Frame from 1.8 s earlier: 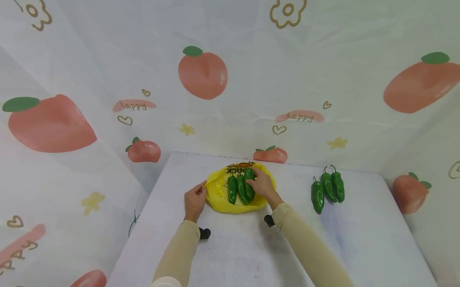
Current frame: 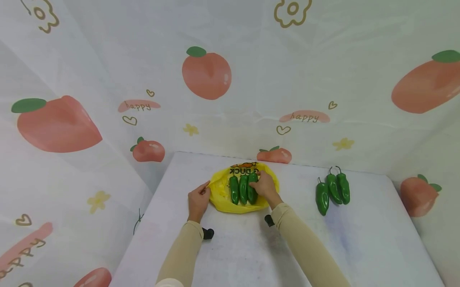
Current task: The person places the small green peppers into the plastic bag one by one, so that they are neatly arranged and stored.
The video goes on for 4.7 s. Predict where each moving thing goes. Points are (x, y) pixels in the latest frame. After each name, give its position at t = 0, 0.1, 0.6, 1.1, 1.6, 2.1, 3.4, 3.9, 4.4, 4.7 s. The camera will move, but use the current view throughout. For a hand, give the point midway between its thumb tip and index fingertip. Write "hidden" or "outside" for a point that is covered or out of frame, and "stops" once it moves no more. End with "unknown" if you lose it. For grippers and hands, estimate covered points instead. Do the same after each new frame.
right hand: (252, 180) (252, 180) (251, 181) (252, 170) (249, 169) (254, 173) (276, 175) (285, 177) (296, 180) (303, 183)

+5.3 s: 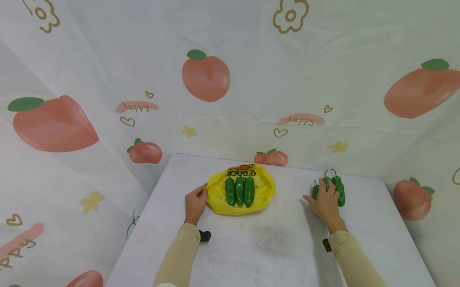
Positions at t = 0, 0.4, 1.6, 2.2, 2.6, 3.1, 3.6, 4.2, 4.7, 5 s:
small green pepper: (316, 196) (316, 196) (315, 200) (306, 200) (303, 201) (297, 198) (288, 196) (280, 193) (270, 193) (264, 193)
right hand: (313, 188) (316, 189) (314, 191) (307, 192) (303, 191) (297, 189) (288, 186) (280, 183) (270, 183) (264, 182)

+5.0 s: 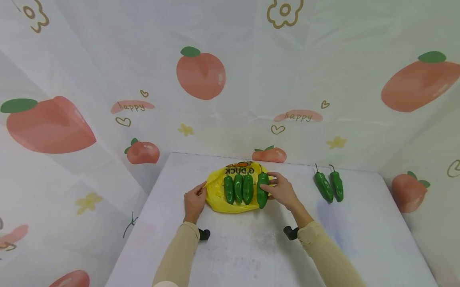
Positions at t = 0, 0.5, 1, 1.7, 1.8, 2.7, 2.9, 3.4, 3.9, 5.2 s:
small green pepper: (262, 191) (255, 187) (247, 186) (239, 185) (238, 186) (233, 188) stops
right hand: (263, 180) (255, 177) (246, 176) (237, 176) (236, 177) (232, 177) (232, 177) (234, 177) (236, 173) (249, 182)

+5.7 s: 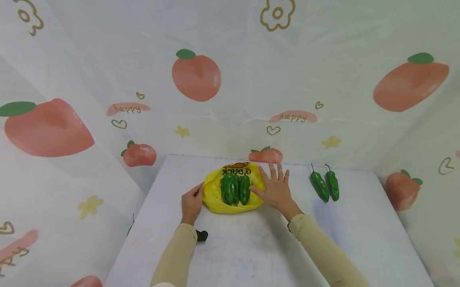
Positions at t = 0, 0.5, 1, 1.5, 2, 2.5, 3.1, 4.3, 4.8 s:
right hand: (254, 178) (262, 178) (270, 177) (281, 176) (292, 176) (302, 175) (311, 175) (321, 180) (318, 181)

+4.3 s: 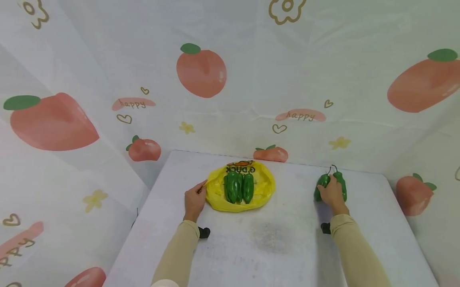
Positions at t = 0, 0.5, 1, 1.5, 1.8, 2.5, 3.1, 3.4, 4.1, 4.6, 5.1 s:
small green pepper: (321, 186) (319, 189) (314, 190) (309, 189) (305, 188) (298, 183) (289, 184) (284, 187) (273, 187) (264, 186) (258, 187)
right hand: (327, 181) (324, 183) (318, 184) (311, 182) (308, 181) (302, 176) (292, 176) (286, 179) (274, 179) (265, 178) (258, 178)

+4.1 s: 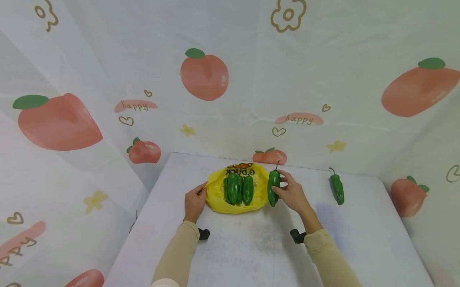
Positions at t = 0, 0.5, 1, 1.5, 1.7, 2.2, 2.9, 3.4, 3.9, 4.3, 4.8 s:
small green pepper: (274, 187) (265, 187) (259, 188) (251, 187) (249, 187) (247, 187) stops
right hand: (274, 180) (265, 180) (259, 180) (250, 178) (249, 179) (246, 178) (244, 179) (243, 178) (242, 178) (244, 176) (246, 174)

